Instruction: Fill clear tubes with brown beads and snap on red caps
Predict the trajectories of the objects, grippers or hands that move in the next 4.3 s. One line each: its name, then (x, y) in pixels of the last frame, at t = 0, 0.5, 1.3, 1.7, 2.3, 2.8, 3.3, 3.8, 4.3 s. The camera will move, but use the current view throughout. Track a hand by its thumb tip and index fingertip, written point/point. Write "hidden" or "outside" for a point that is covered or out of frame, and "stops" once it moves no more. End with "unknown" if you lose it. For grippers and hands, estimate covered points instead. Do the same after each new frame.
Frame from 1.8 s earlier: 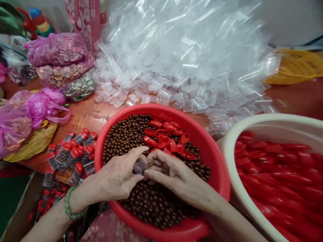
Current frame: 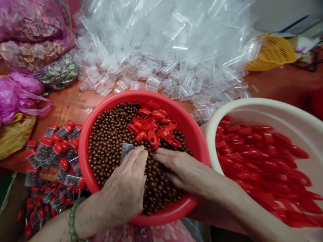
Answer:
clear plastic tube: (171, 161) (148, 170) (140, 172) (134, 167) (139, 176) (138, 171) (136, 174) stops
red cap: hidden hidden hidden (153, 159) (143, 162) (160, 162) (150, 174) (157, 169) (138, 170)
left hand: (142, 177)/(149, 152) (150, 177)/(152, 156) (156, 187)/(142, 174) (143, 173)/(140, 167) (151, 189)/(146, 181) (149, 182)/(151, 175) (145, 183)/(148, 175) (147, 184)/(149, 177) (147, 183)/(146, 181)
right hand: (168, 169)/(151, 171) (147, 174)/(134, 166) (153, 138)/(152, 135) (152, 163)/(149, 148) (145, 169)/(141, 164) (160, 167)/(163, 158) (153, 184)/(150, 181) (158, 171)/(163, 166) (137, 184)/(138, 172)

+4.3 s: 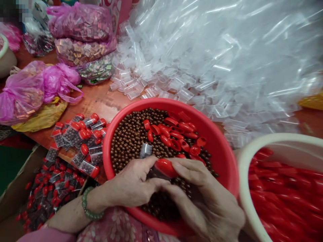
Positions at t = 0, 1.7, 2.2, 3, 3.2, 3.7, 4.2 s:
clear plastic tube: (146, 151) (148, 153) (153, 167) (150, 163) (147, 157) (147, 158) (151, 157)
left hand: (171, 184)/(169, 182) (60, 181)/(58, 177) (133, 186)/(138, 183) (151, 166)/(155, 163) (149, 162)/(150, 158) (152, 167)/(154, 160) (156, 165)/(158, 158)
right hand: (160, 181)/(168, 168) (145, 159)/(145, 144) (150, 171)/(151, 167) (163, 143)/(162, 143) (161, 139)/(159, 138) (154, 132)/(152, 130) (198, 169)/(191, 151)

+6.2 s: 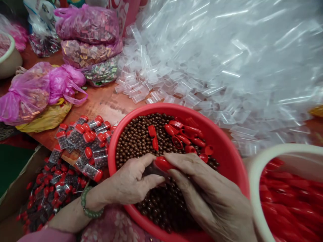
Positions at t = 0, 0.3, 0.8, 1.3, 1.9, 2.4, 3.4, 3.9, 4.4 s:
clear plastic tube: (154, 171) (157, 171) (151, 168) (150, 167) (151, 178) hidden hidden hidden hidden
red cap: (164, 164) (162, 165) (159, 162) (157, 161) (155, 171) hidden hidden hidden hidden
clear plastic tube: hidden hidden hidden hidden hidden hidden hidden (136, 81) (163, 129)
left hand: (166, 179)/(167, 178) (159, 178)/(158, 177) (165, 176)/(166, 172) (171, 177)/(165, 174) (168, 182)/(167, 189) unknown
right hand: (170, 171)/(161, 161) (170, 170)/(161, 164) (144, 183)/(156, 154) (145, 176)/(153, 147) (147, 194)/(154, 160) (150, 136)/(152, 131) (158, 139)/(154, 140) (164, 132)/(162, 124) (169, 148)/(168, 124)

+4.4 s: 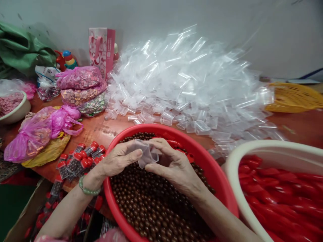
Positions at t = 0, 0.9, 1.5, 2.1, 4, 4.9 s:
clear plastic tube: (136, 149) (136, 157) (136, 160) hidden (141, 172) (133, 169)
clear plastic tube: (150, 157) (154, 176) (156, 186) (168, 192) (158, 188) (158, 188)
red cap: hidden hidden hidden hidden (166, 162) (152, 169)
left hand: (147, 153)/(154, 153) (132, 167)/(138, 159) (136, 164)/(141, 158) (134, 169)/(138, 163) (150, 182)/(148, 172) (150, 170)/(146, 167)
right hand: (143, 164)/(140, 145) (160, 190)/(152, 192) (156, 195)/(147, 184) (171, 197)/(158, 194) (179, 161)/(175, 155) (158, 169)/(151, 161)

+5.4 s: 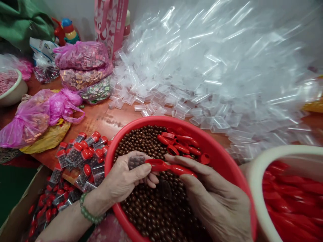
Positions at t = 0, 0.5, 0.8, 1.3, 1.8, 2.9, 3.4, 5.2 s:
clear plastic tube: (137, 162) (153, 174) (150, 173) (154, 175) (156, 175) (148, 173) (157, 193) hidden
red cap: (169, 167) (177, 170) (177, 157) (158, 162) (165, 163) (152, 164) (159, 177) hidden
left hand: (158, 167)/(152, 165) (184, 188)/(172, 179) (157, 186)/(172, 174) (167, 190)/(169, 194) (170, 188)/(167, 189) (165, 180)/(162, 188) (167, 184)/(172, 205) outside
right hand: (176, 169)/(173, 157) (173, 174)/(172, 156) (174, 156)/(176, 150) (157, 161)/(157, 158) (165, 164)/(166, 159) (141, 192)/(148, 159) (153, 194)/(155, 170) outside/(142, 235)

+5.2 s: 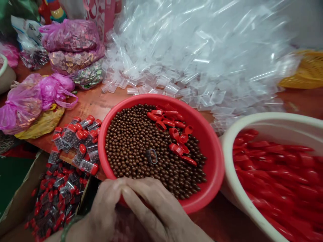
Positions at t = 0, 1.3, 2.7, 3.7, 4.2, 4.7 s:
clear plastic tube: (152, 157) (158, 158) (153, 161) (150, 160) (147, 167) (147, 162)
red cap: hidden hidden (178, 147) (194, 169) (182, 171) (186, 157)
red cap: hidden hidden (169, 126) (152, 142) stops
left hand: (124, 206)/(124, 210) (154, 162)/(163, 158) (171, 172)/(165, 165) (163, 170)/(163, 165) (163, 177)/(158, 174) (166, 170)/(158, 164)
right hand: (140, 205)/(129, 184) (163, 161)/(167, 139) (178, 144)/(174, 133) (192, 130)/(185, 129) (152, 172)/(152, 169) (206, 116)/(183, 126)

